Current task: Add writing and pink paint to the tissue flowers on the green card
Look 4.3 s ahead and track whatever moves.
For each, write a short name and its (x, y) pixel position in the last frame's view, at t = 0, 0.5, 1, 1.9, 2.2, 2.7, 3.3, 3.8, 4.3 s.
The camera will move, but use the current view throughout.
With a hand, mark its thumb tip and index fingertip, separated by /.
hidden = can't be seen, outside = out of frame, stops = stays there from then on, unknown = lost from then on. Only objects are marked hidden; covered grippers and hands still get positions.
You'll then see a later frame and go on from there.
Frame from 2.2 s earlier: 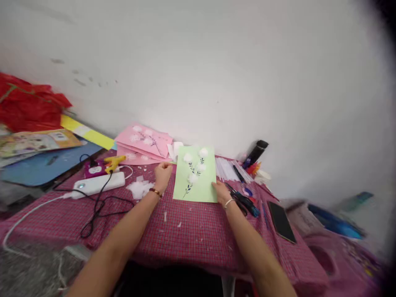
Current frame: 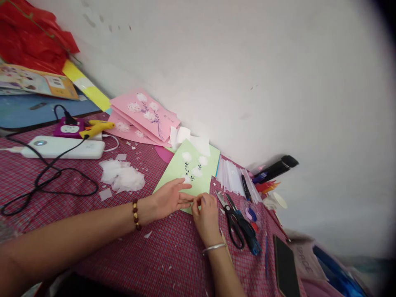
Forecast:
left hand: (186, 179)/(193, 187) (180, 161)/(178, 158) (184, 173)/(195, 183) (196, 206)/(189, 191) (191, 205)/(189, 192) (196, 227)/(198, 197) outside/(167, 284) (179, 235)/(189, 224) (157, 270)/(178, 252)
right hand: (198, 200)/(195, 204) (214, 196)/(217, 196) (197, 201)/(196, 196) (190, 206)/(187, 208) (193, 204)/(190, 207) (196, 202)/(194, 205) (233, 227)/(232, 231) outside (234, 265)/(231, 267)

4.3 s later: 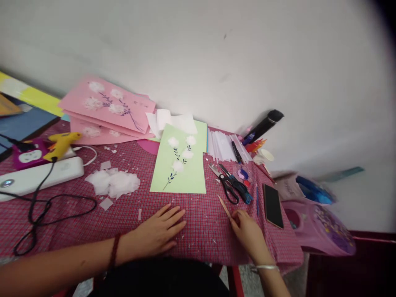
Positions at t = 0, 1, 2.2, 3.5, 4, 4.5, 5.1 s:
left hand: (174, 242)/(187, 226) (189, 201)/(193, 191) stops
right hand: (233, 218)/(232, 219) (260, 220)/(255, 221) unknown

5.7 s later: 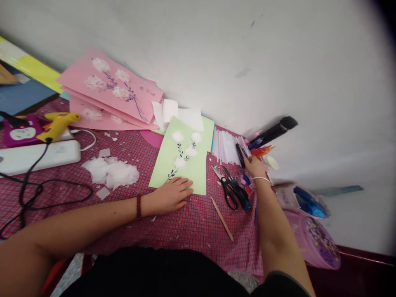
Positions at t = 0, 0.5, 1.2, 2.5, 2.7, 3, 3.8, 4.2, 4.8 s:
black dual-tip marker: (241, 156) (241, 149) (140, 224) (167, 222) (169, 224) (171, 225) (167, 192) (158, 204) (142, 193)
black marker cap: hidden hidden (200, 242) (194, 220) (192, 221) (190, 225) (169, 168) (144, 188) (120, 180)
black marker cap: hidden hidden hidden hidden hidden hidden (165, 227) (176, 229) (221, 197)
left hand: (186, 202)/(193, 193) (187, 200)/(195, 191) (138, 232)/(134, 233) (166, 224)/(161, 223) (168, 226)/(162, 225) (172, 232)/(163, 226) (184, 201)/(176, 209) (169, 190)/(170, 220) unknown
right hand: (247, 160)/(248, 160) (244, 161)/(240, 164) (191, 250)/(197, 253) (193, 224)/(187, 221) (189, 226)/(183, 225) (185, 230)/(182, 231) (201, 217)/(193, 209) (171, 230)/(173, 241) (214, 201)/(214, 203)

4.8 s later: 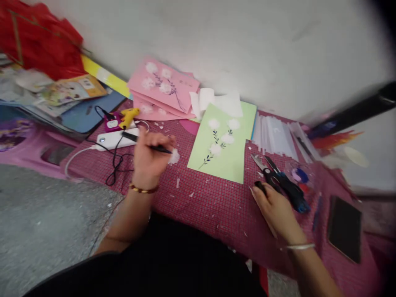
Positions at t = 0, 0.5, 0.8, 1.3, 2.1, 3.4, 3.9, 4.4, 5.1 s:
black dual-tip marker: (182, 165) (169, 153) (227, 170) (262, 163) (256, 163) stops
black marker cap: (166, 150) (149, 140) (230, 167) (284, 169) (272, 166) (268, 166) (266, 165) (269, 167) (270, 167)
right hand: (251, 190)/(251, 193) (250, 180)/(247, 177) (219, 184)/(215, 177) (257, 154)/(246, 155) (244, 158)/(243, 158) (241, 158)/(239, 158) (241, 156)/(239, 156) (240, 159)/(238, 158) (241, 159)/(238, 160)

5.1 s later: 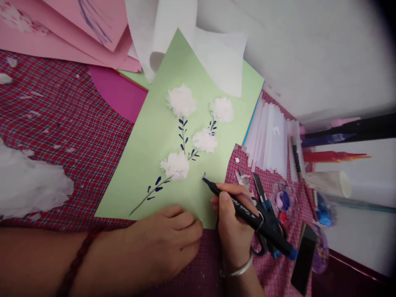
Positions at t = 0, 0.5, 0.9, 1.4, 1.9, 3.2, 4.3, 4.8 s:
black dual-tip marker: (249, 216) (250, 219) (251, 214) (253, 218) (253, 218) (253, 219) (260, 219) (262, 235)
black marker cap: (283, 245) (286, 250) (282, 245) (286, 249) (288, 249) (287, 250) (296, 251) (302, 270)
left hand: (192, 252)/(196, 245) (192, 240)/(202, 220) (192, 239)/(202, 219) (190, 241)/(201, 220) (191, 239)/(201, 220) (191, 239)/(201, 220) (193, 240)/(201, 220) (191, 254)/(197, 242)
right hand: (223, 192)/(218, 189) (225, 193)/(219, 191) (227, 189)/(223, 185) (227, 191)/(223, 188) (226, 191)/(222, 188) (227, 193)/(221, 190) (235, 194)/(229, 191) (233, 207)/(234, 208)

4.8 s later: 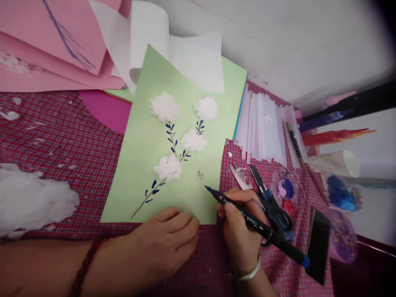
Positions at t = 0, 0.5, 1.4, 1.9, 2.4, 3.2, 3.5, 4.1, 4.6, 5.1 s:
black dual-tip marker: (256, 224) (245, 223) (244, 222) (244, 223) (244, 224) (248, 224) (247, 224) (246, 224) (251, 226) (249, 223)
black marker cap: (294, 253) (278, 250) (276, 249) (279, 247) (279, 248) (283, 253) (280, 251) (282, 250) (288, 252) (284, 249)
right hand: (227, 201)/(228, 202) (218, 200)/(218, 199) (215, 201)/(215, 199) (216, 201)/(215, 200) (215, 202)/(215, 202) (218, 200)/(219, 200) (218, 199)/(217, 200) (218, 203)/(217, 203) (220, 201)/(219, 204) (219, 198)/(218, 200)

